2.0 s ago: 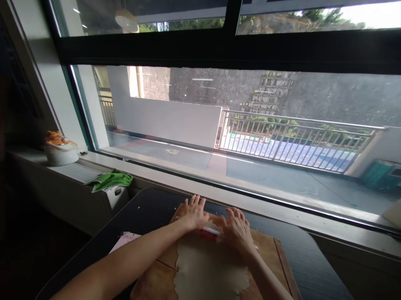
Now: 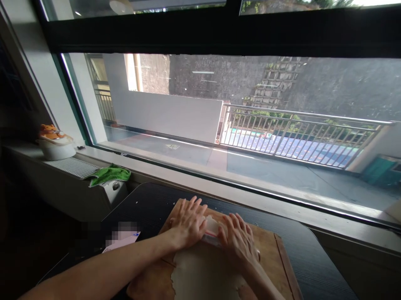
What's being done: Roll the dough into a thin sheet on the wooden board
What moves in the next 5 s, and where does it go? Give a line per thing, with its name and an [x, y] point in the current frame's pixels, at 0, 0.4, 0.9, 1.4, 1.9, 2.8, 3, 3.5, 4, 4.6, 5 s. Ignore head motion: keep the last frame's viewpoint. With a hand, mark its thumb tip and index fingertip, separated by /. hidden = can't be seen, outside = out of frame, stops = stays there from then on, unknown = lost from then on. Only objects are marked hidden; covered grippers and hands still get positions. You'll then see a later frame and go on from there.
wooden rolling pin with red label: [213, 237] [212, 234] [211, 232] [211, 230] [211, 225] [215, 222] [214, 224] [214, 223] [213, 223] [213, 217] [211, 223]
left hand: [205, 216]/[206, 204] [204, 216]/[205, 201] [204, 211]/[205, 199] [204, 208]/[205, 197] [204, 203]/[203, 192] [204, 216]/[206, 205] [206, 210]/[207, 200] [206, 210]/[207, 200] [206, 206]/[206, 197] [207, 200]/[205, 191] [204, 205]/[203, 196]
right hand: [222, 224]/[223, 214] [222, 222]/[224, 212] [221, 219]/[222, 210] [221, 216]/[221, 209] [222, 211]/[223, 205] [227, 218]/[227, 215] [226, 214]/[227, 212] [225, 216]/[225, 214] [225, 214]/[225, 210] [226, 208]/[226, 203] [224, 217]/[223, 215]

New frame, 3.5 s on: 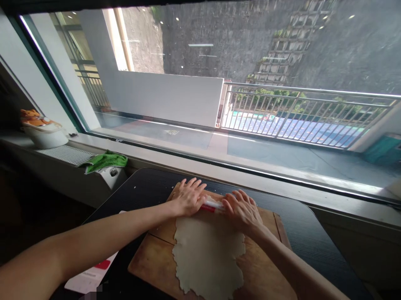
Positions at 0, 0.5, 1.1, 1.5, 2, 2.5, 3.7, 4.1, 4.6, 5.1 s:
wooden rolling pin with red label: [213, 205] [212, 205] [212, 199] [211, 205] [211, 203] [210, 199] [207, 239] [202, 243] [205, 231] [203, 243]
left hand: [205, 193]/[206, 183] [205, 189]/[205, 181] [206, 183]/[204, 175] [203, 188]/[202, 180] [202, 186]/[200, 178] [202, 182]/[200, 173] [190, 204]/[191, 202] [200, 216]/[200, 201] [201, 194]/[202, 184] [196, 220]/[194, 203]
right hand: [225, 198]/[224, 196] [225, 196]/[225, 192] [225, 190]/[226, 186] [223, 198]/[222, 197] [223, 195]/[222, 194] [223, 191]/[224, 188] [227, 224]/[225, 213] [214, 223]/[217, 211] [219, 203]/[220, 199] [215, 231]/[216, 225]

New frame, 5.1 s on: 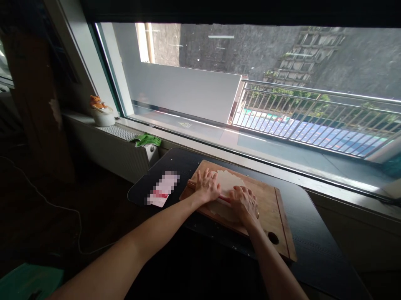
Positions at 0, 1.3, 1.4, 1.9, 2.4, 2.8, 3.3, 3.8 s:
wooden rolling pin with red label: [223, 197] [224, 192] [224, 195] [223, 200] [223, 183] [225, 189] stops
left hand: [219, 183]/[217, 174] [222, 173]/[219, 169] [221, 179]/[219, 173] [220, 194]/[220, 182] [224, 162]/[221, 161] [225, 179]/[224, 175] [227, 182]/[227, 172] [226, 179]/[227, 171]
right hand: [233, 190]/[233, 189] [239, 183]/[239, 183] [238, 188]/[238, 189] [234, 198]/[236, 193] [238, 168]/[239, 170] [239, 180]/[238, 183] [238, 185]/[239, 183] [238, 184]/[237, 183]

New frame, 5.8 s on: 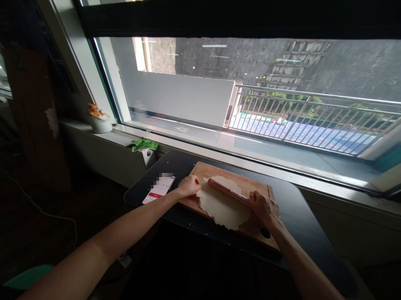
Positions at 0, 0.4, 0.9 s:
left hand: [200, 186]/[201, 185] [228, 180]/[227, 175] [233, 181]/[229, 172]
right hand: [252, 192]/[252, 198] [236, 185]/[236, 183] [245, 193]/[244, 189]

